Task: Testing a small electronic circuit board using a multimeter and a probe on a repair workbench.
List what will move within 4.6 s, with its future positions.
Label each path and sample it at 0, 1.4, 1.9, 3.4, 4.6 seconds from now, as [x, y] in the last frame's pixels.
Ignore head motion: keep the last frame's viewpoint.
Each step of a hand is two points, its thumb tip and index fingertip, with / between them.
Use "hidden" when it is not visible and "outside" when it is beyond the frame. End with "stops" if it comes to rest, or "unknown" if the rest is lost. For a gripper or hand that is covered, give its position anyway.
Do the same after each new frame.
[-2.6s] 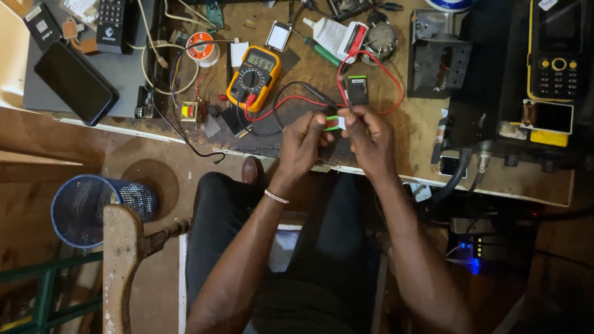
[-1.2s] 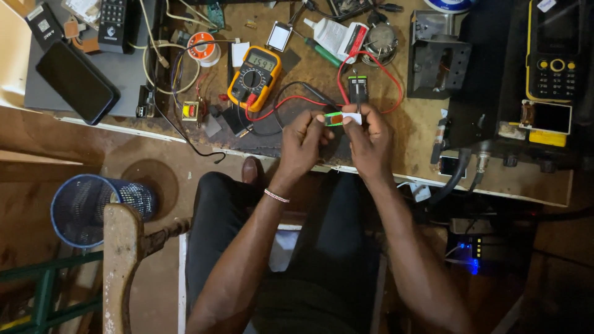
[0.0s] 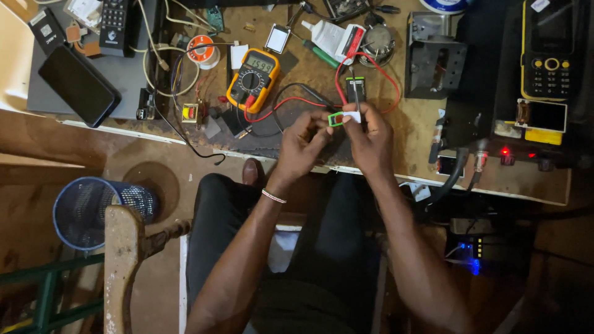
right hand: [347, 118]/[345, 109] [333, 126]/[340, 109] [344, 121]/[341, 109] [339, 126]/[334, 117] [341, 124]/[336, 126]

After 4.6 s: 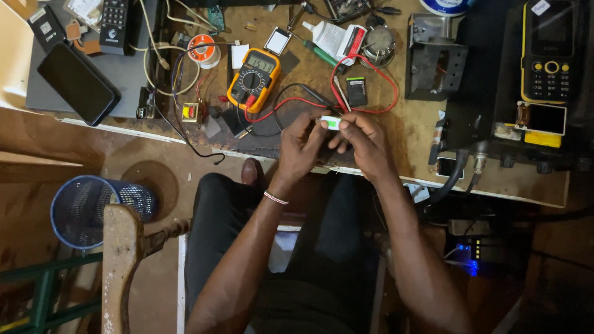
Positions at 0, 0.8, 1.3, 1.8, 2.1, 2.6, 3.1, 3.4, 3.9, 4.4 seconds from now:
right hand: [341, 124]/[336, 127] [342, 122]/[335, 124] [343, 123]/[334, 123] [335, 125]/[331, 112] [342, 122]/[333, 115] [343, 124]/[337, 121] [346, 124]/[337, 123] [339, 125]/[331, 121] [332, 131]/[329, 126] [332, 131]/[330, 130]

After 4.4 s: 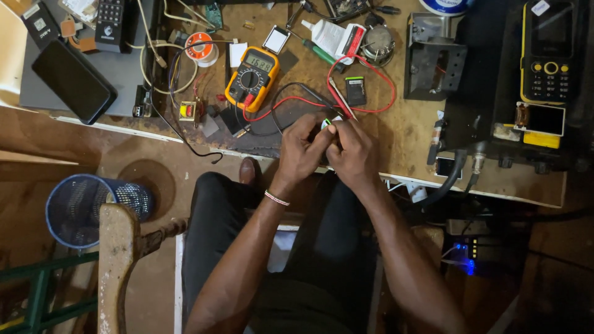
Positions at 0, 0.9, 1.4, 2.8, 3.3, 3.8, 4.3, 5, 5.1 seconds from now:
left hand: [334, 126]/[329, 121] [330, 122]/[335, 114] [317, 119]/[328, 108] [328, 131]/[328, 100] [326, 137]/[331, 106] [332, 137]/[337, 106] [337, 140]/[342, 113] [324, 134]/[320, 102] [325, 133]/[319, 101]
right hand: [333, 130]/[330, 129] [333, 133]/[331, 123] [348, 122]/[346, 107] [329, 124]/[335, 112] [332, 127]/[334, 115] [339, 127]/[340, 116] [342, 129]/[342, 119] [339, 121]/[341, 122] [335, 125]/[338, 132]

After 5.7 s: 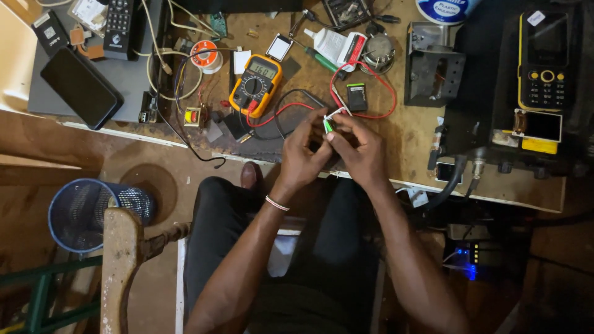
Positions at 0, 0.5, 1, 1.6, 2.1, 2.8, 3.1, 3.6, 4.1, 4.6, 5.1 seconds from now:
left hand: [329, 138]/[325, 109] [329, 137]/[321, 108] [329, 137]/[318, 108] [329, 137]/[318, 107] [328, 137]/[323, 131] [330, 136]/[326, 108] [330, 138]/[330, 107] [329, 135]/[324, 111] [336, 132]/[335, 120] stops
right hand: [329, 134]/[333, 117] [327, 134]/[329, 124] [328, 134]/[331, 133] [337, 126]/[332, 126] [334, 127]/[327, 120] [334, 135]/[335, 136] [334, 136]/[338, 138] [350, 124]/[345, 121] [348, 127]/[342, 122] stops

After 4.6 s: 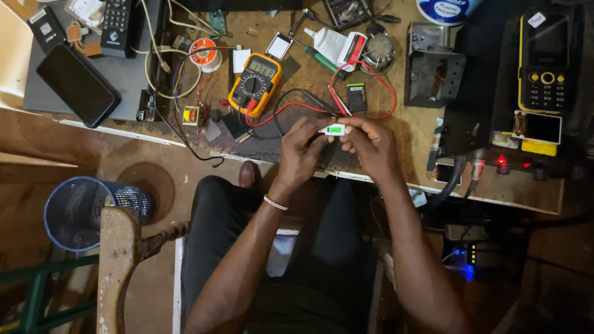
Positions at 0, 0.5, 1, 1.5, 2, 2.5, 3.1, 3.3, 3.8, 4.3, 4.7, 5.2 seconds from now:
left hand: [334, 136]/[334, 118] [338, 138]/[336, 120] [340, 138]/[340, 122] [339, 138]/[340, 123] [337, 135]/[336, 120] [338, 138]/[337, 121] [339, 137]/[334, 115] [340, 138]/[330, 111] [332, 134]/[332, 115] [331, 135]/[329, 114] [332, 137]/[328, 109] [322, 178]/[317, 145]

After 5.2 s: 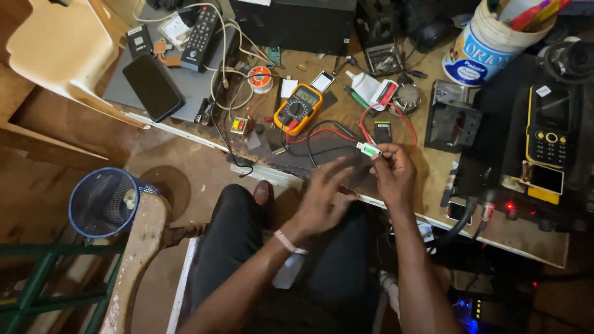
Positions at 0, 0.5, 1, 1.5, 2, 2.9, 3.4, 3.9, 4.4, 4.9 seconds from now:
small green and white USB circuit module: [368, 149] [370, 158] [365, 156] [373, 162] [382, 161] [389, 166] [375, 165] stops
left hand: [353, 198]/[352, 168] [175, 97]/[130, 90] [155, 71]/[115, 83] [152, 73]/[126, 87] [199, 147]/[187, 138] [374, 177]/[379, 155] [373, 174]/[377, 156] [373, 175]/[374, 157] [372, 174]/[375, 154] [372, 175]/[374, 160]
right hand: [377, 155]/[378, 149] [377, 164]/[378, 158] [373, 162]/[373, 156] [381, 168]/[381, 161] [391, 168]/[391, 161] [397, 170]/[396, 163] [381, 169]/[380, 159] [385, 166]/[382, 161] [378, 169]/[377, 167] [382, 166]/[378, 167]

